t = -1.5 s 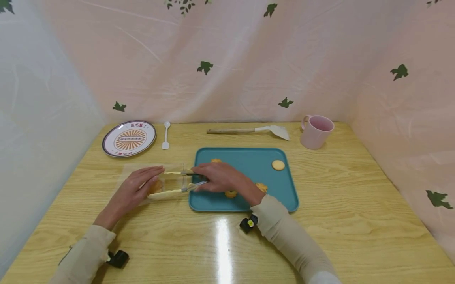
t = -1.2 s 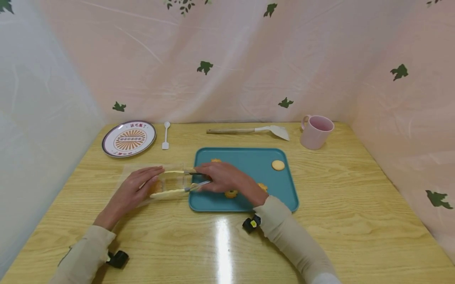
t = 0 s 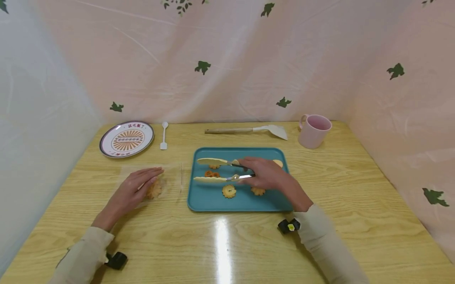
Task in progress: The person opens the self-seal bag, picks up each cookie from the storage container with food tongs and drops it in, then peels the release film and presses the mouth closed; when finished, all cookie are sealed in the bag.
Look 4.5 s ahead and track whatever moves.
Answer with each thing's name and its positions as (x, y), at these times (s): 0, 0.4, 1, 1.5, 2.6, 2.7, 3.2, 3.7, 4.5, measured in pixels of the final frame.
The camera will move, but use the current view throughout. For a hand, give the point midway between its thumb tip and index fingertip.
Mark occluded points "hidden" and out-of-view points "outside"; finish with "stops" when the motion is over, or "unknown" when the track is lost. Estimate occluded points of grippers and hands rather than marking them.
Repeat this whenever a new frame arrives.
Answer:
yellow-tipped food tongs: (227, 171) (237, 175) (240, 176) (239, 176) (239, 174) (238, 174) (230, 172) (218, 173) (201, 176)
brown pretzel-shaped cookie: (211, 174) (211, 174) (211, 174) (211, 174) (211, 174) (209, 174) (201, 172) (188, 174) (171, 179)
right hand: (238, 172) (248, 176) (251, 177) (250, 176) (251, 176) (250, 175) (242, 172) (230, 173) (214, 179)

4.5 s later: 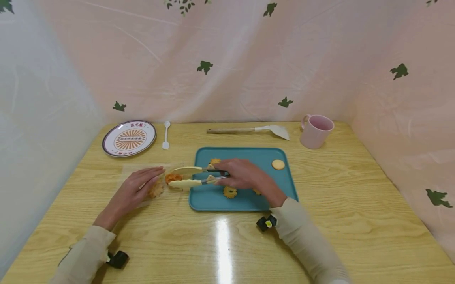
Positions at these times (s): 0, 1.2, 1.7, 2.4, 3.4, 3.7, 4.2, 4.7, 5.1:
yellow-tipped food tongs: (203, 176) (192, 176) (190, 178) (197, 179) (238, 168) stops
brown pretzel-shaped cookie: (173, 178) (164, 178) (162, 179) stops
right hand: (215, 179) (205, 182) (204, 184) (211, 183) (249, 172) (253, 170) (253, 168) stops

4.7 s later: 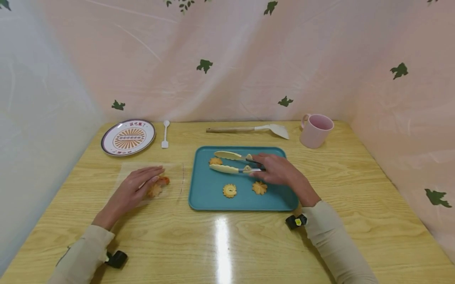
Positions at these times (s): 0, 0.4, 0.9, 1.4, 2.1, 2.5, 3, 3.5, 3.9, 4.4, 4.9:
yellow-tipped food tongs: (240, 164) (240, 165) (240, 165) (239, 166) (236, 167) (229, 169) (216, 174) (204, 177) (197, 178) (192, 180) (191, 179)
golden swirl cookie: (216, 162) (216, 162) (216, 161) (214, 164) (210, 165) (202, 168) (188, 175) (176, 179) (169, 181) (164, 183) (163, 184)
right hand: (252, 165) (251, 166) (251, 166) (250, 168) (247, 169) (240, 171) (229, 175) (217, 177) (210, 178) (205, 180) (203, 179)

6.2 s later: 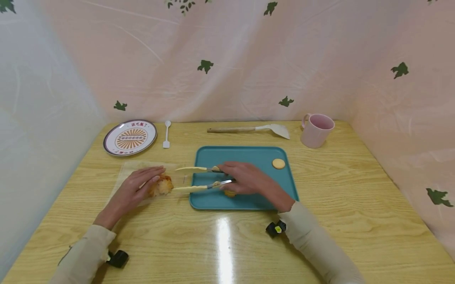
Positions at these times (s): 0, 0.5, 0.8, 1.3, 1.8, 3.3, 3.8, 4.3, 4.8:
yellow-tipped food tongs: (207, 178) (229, 177) (240, 179) (254, 186) (259, 191) (258, 188) (252, 183) (238, 178) (222, 176)
yellow flower ring cookie: (230, 192) (230, 192) (230, 192) (230, 192) (230, 192) (229, 187) (223, 182) (209, 179) (193, 178)
right hand: (220, 179) (242, 178) (252, 181) (266, 188) (272, 192) (271, 190) (265, 187) (250, 181) (234, 179)

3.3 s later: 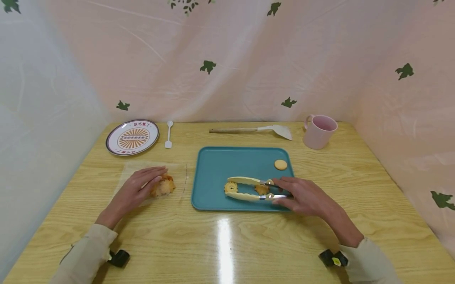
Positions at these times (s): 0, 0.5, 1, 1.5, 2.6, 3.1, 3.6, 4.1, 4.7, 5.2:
yellow-tipped food tongs: (260, 189) (254, 184) (239, 179) (224, 177) (201, 177) (196, 177) (195, 178) (194, 178) (192, 179) (203, 178)
yellow flower ring cookie: (231, 188) (225, 183) (211, 179) (195, 178) (172, 180) (168, 180) stops
right hand: (273, 192) (267, 188) (252, 182) (235, 179) (213, 178) (208, 179) (207, 180) (206, 181) (204, 183) (215, 179)

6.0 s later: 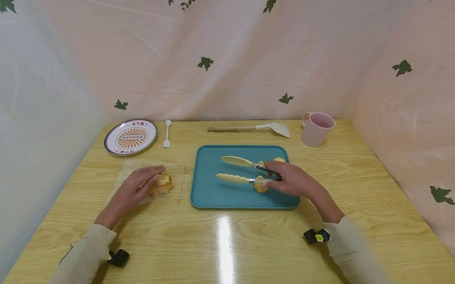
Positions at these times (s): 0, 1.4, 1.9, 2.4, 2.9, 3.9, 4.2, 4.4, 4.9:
yellow-tipped food tongs: (251, 173) (292, 192) (291, 191) (289, 191) (282, 189) (253, 181) (240, 178) (230, 177) (212, 177)
golden swirl cookie: (261, 187) (261, 187) (261, 187) (258, 185) (251, 182) (224, 180) (210, 178) (201, 178) (184, 180)
right hand: (263, 179) (305, 201) (304, 195) (302, 194) (295, 192) (265, 184) (251, 180) (242, 179) (224, 177)

